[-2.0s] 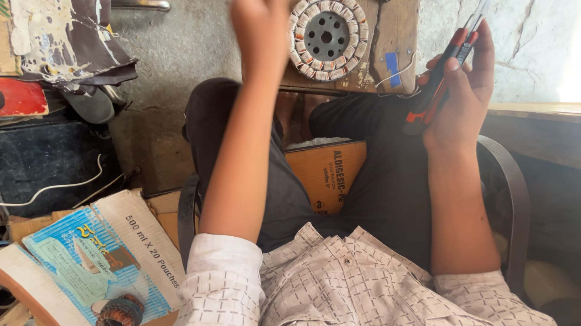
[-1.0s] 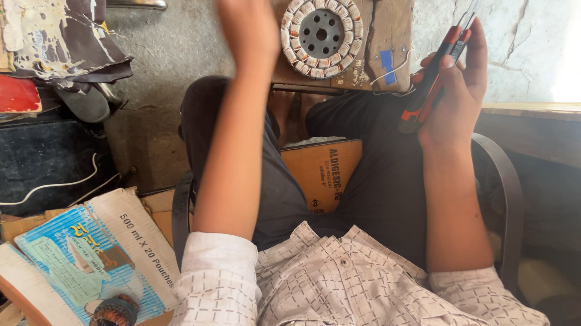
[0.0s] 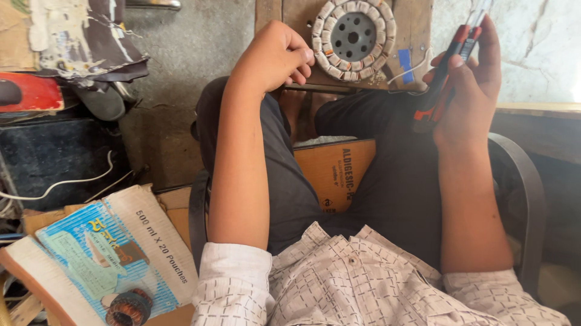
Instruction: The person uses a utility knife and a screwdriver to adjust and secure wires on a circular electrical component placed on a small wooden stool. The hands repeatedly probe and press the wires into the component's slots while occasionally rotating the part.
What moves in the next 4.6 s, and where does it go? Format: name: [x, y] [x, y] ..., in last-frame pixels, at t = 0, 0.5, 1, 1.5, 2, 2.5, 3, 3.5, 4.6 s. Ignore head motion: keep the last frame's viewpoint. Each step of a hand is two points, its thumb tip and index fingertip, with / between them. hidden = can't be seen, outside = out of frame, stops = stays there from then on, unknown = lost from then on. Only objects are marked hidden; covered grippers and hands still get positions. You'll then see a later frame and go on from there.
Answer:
circular motor stator with wound coils: [353, 37] [353, 36] [355, 42] [356, 37] [354, 36] [354, 34] [355, 29] [361, 37] [373, 45]
orange and black utility knife: [450, 71] [447, 70] [448, 71] [448, 70] [449, 68] [393, 87] [422, 80] [452, 99] [455, 103]
left hand: [307, 46]/[306, 51] [356, 53]/outside [351, 29]/[333, 6] [346, 24]/[320, 1] [351, 10]/outside [347, 4]/outside [357, 18]/[344, 13] [368, 62]/[371, 65] [387, 67]/[378, 69]
right hand: [451, 62]/[481, 21] [449, 61]/[480, 19] [448, 61]/[478, 23] [450, 60]/[478, 22] [450, 60]/[478, 21] [395, 101]/[403, 66] [414, 89]/[431, 51] [448, 92]/[468, 54] [452, 95]/[469, 56]

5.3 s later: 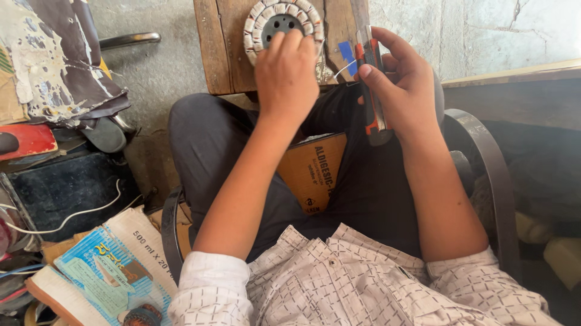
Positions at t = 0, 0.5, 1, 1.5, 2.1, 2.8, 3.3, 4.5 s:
orange and black utility knife: [371, 77] [373, 126] [368, 126] [361, 124] [378, 101] [363, 125] [359, 122] [383, 97]
left hand: [312, 50]/[308, 52] [302, 55]/[297, 56] [301, 58]/[300, 56] [299, 54]/[297, 54] [302, 54]/[302, 49] [313, 66]/[300, 60] [305, 56]/[297, 52] [273, 36]/[271, 39]
right hand: [363, 69]/[374, 29] [363, 117]/[359, 88] [359, 116]/[355, 87] [352, 116]/[349, 86] [374, 87]/[354, 72] [352, 113]/[349, 87] [351, 110]/[347, 86] [369, 83]/[350, 75]

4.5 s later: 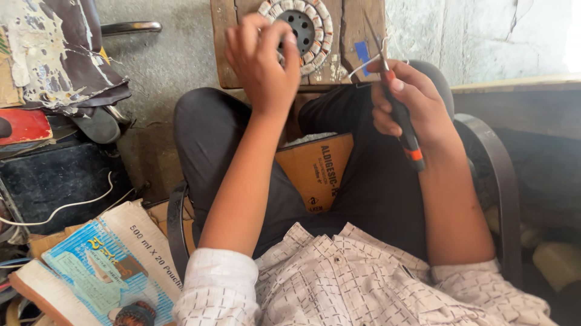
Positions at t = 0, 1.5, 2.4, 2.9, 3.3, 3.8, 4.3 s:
circular motor stator with wound coils: [296, 34] [292, 37] [272, 23] [272, 20] [270, 19] [269, 16] [264, 20]
orange and black utility knife: [397, 100] [371, 98] [312, 41] [303, 41] [319, 38] [307, 38] [332, 43]
left hand: [289, 34]/[287, 37] [312, 72]/[307, 60] [297, 62]/[289, 45] [297, 61]/[288, 43] [295, 58]/[286, 41] [293, 54]/[285, 40] [290, 58]/[281, 44]
right hand: [386, 85]/[364, 77] [357, 98]/[359, 75] [305, 56]/[313, 42] [304, 51]/[311, 43] [305, 54]/[322, 46] [303, 50]/[315, 45] [313, 45]/[326, 42]

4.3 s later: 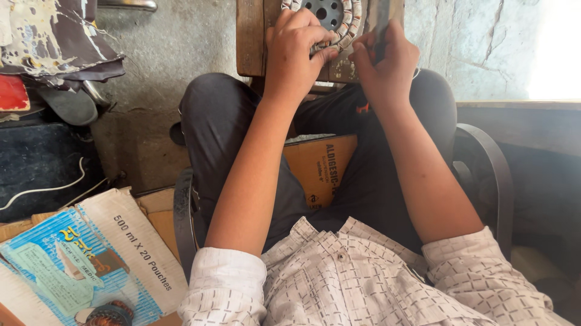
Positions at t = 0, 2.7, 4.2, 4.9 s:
circular motor stator with wound coils: [321, 13] [337, 22] [337, 27] [350, 28]
orange and black utility knife: [379, 43] outside outside outside
small yellow screwdriver: hidden outside [382, 77] [401, 80]
left hand: [338, 52]/[333, 38] [361, 70]/[348, 69] [345, 79]/[339, 80] [369, 69]/[367, 65]
right hand: [359, 43]/[374, 41] outside [386, 85]/[385, 77] [405, 89]/[401, 76]

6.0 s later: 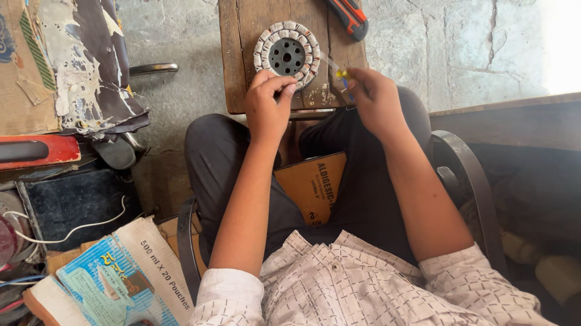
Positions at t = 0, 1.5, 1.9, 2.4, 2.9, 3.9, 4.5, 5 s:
circular motor stator with wound coils: [287, 57] [294, 59] [291, 57] [285, 57] [283, 57] [276, 58] [273, 45] [274, 43]
small yellow screwdriver: [340, 74] [339, 70] [318, 73] [329, 93] [316, 97] [302, 103] [306, 85] [312, 83]
left hand: [297, 86]/[294, 78] [298, 98]/[295, 97] [284, 98]/[282, 94] [290, 101]/[288, 104] [274, 91]/[266, 91] [258, 75]/[247, 81] [265, 72]/[249, 73] [280, 65]/[259, 53]
right hand: [348, 81]/[346, 71] [339, 75]/[342, 73] [321, 78]/[321, 69] [331, 97]/[337, 94] [319, 102]/[326, 97] [304, 109]/[315, 105] [310, 88]/[309, 100] [315, 89]/[322, 84]

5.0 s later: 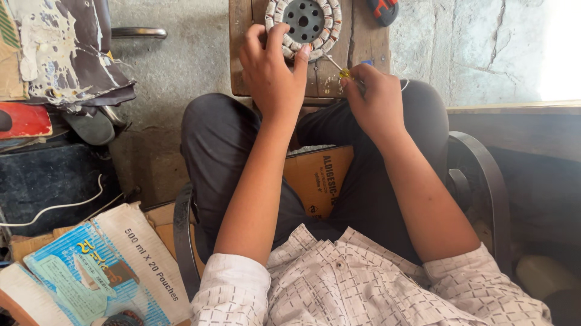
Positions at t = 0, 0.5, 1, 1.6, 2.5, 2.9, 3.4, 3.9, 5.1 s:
small yellow screwdriver: [345, 73] [345, 71] [347, 69] [337, 68] [341, 79] [340, 77] [335, 78] [336, 76] [357, 57]
left hand: [308, 49]/[287, 32] [308, 49]/[288, 33] [308, 50]/[289, 34] [297, 49]/[281, 29] [312, 56]/[289, 46] [312, 52]/[288, 42] [297, 42]/[287, 46] [292, 45]/[284, 28] [319, 43]/[320, 41]
right hand: [345, 80]/[352, 75] [344, 77]/[351, 72] [345, 76]/[352, 70] [339, 74]/[345, 68] [341, 81]/[346, 89] [343, 79]/[339, 91] [336, 78]/[338, 86] [337, 79]/[335, 90] [364, 56]/[355, 72]

